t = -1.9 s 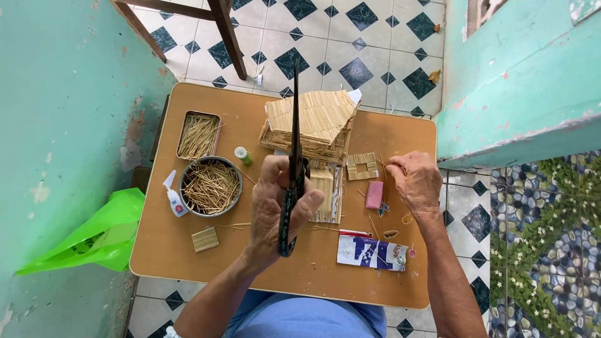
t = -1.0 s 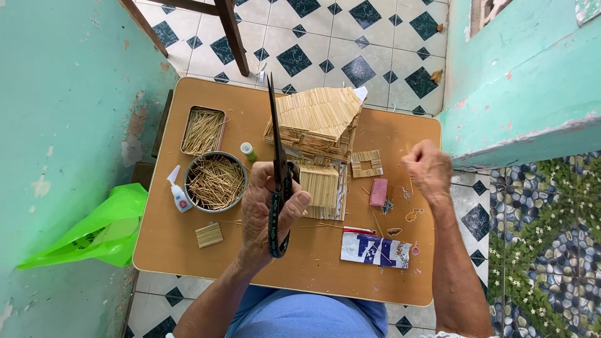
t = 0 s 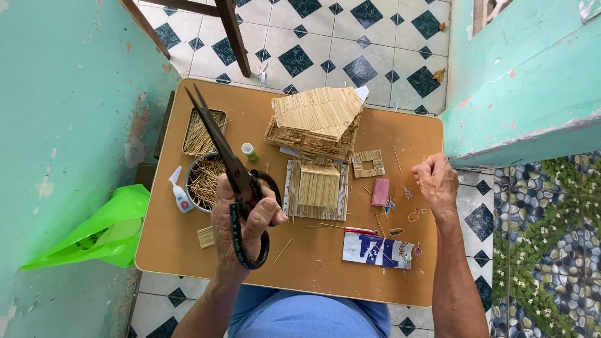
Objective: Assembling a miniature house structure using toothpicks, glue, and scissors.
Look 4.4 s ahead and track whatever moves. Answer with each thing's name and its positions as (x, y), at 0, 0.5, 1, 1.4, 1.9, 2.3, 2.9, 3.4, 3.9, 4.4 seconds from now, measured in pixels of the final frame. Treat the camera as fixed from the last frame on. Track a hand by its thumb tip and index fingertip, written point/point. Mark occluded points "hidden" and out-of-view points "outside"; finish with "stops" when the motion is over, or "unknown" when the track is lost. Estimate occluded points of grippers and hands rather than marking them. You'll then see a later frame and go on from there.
large black scissors: (240, 180) (174, 188) (102, 214) (103, 223) (113, 220) (135, 211) (171, 201) (176, 194) stops
small square toothpick window panel: (368, 163) (368, 163) (368, 163) (368, 163) (368, 163) (368, 163) (368, 163) (387, 128) stops
pink rectangular block: (380, 192) (380, 192) (380, 192) (380, 192) (380, 192) (380, 192) (380, 192) (380, 192) (378, 191) (430, 195)
left hand: (272, 202)/(248, 176) (221, 206)/(221, 198) (158, 229)/(167, 224) (156, 235)/(166, 231) (163, 232)/(183, 235) (182, 227)/(190, 222) (179, 235)/(224, 223) (215, 210)/(216, 199) (220, 207)/(224, 207) (213, 211)/(223, 206)
right hand: (426, 165)/(423, 169) (408, 145)/(409, 160) (403, 154)/(402, 167) (287, 184)/(285, 188) (218, 190)/(215, 189) (238, 194)/(257, 190) (367, 166)/(386, 162) (392, 129)/(400, 132) (373, 179)/(396, 180) (430, 189)/(438, 188)

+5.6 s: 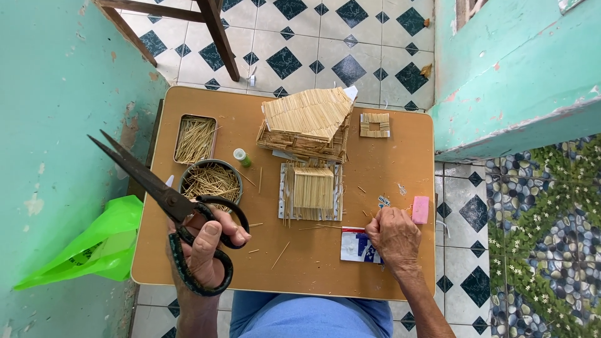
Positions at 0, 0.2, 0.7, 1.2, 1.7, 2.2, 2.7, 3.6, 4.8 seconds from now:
large black scissors: (176, 205) (152, 210) (102, 233) (92, 236) (108, 228) (101, 231) (223, 208) (185, 202) (154, 220)
long toothpick: (373, 217) (383, 205) (321, 195) (231, 179) (187, 129) hidden hidden hidden hidden
left hand: (206, 224)/(223, 222) (195, 225)/(206, 226) (154, 241)/(163, 239) (145, 243)/(156, 240) (157, 235)/(176, 240) (152, 239)/(166, 241) (257, 225)/(249, 218) (223, 218)/(233, 222) (196, 232)/(207, 236)
right hand: (378, 220)/(382, 225) (392, 212)/(393, 214) (275, 200)/(272, 193) (233, 171)/(230, 165) (199, 132)/(191, 122) (239, 141)/(239, 137) (378, 201)/(388, 200) (393, 188)/(387, 186) (282, 171)/(288, 170)

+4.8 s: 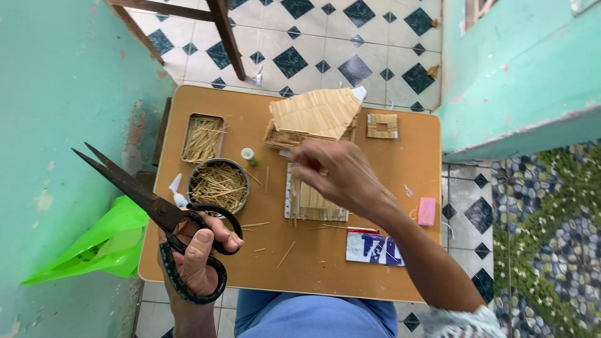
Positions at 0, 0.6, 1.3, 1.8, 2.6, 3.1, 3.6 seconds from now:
large black scissors: (167, 215) (215, 206) (223, 205) (222, 208) (218, 207) (218, 207) (202, 212)
white, blue and red printed carton piece: (377, 248) (374, 247) (395, 273) (402, 275) stops
short toothpick piece: hidden (373, 215) (373, 215) (366, 209) (354, 198) (360, 204) (356, 207)
left hand: (209, 228)/(219, 232) (251, 227)/(248, 210) (259, 224)/(255, 213) (259, 230)/(254, 219) (254, 225)/(250, 215) (254, 226)/(250, 216) (241, 228)/(242, 224)
right hand: (295, 168)/(300, 168) (376, 237)/(381, 224) (395, 259)/(399, 256) (376, 196)/(377, 190) (368, 197)/(359, 192) (375, 195)/(370, 196) (370, 198)/(366, 200)

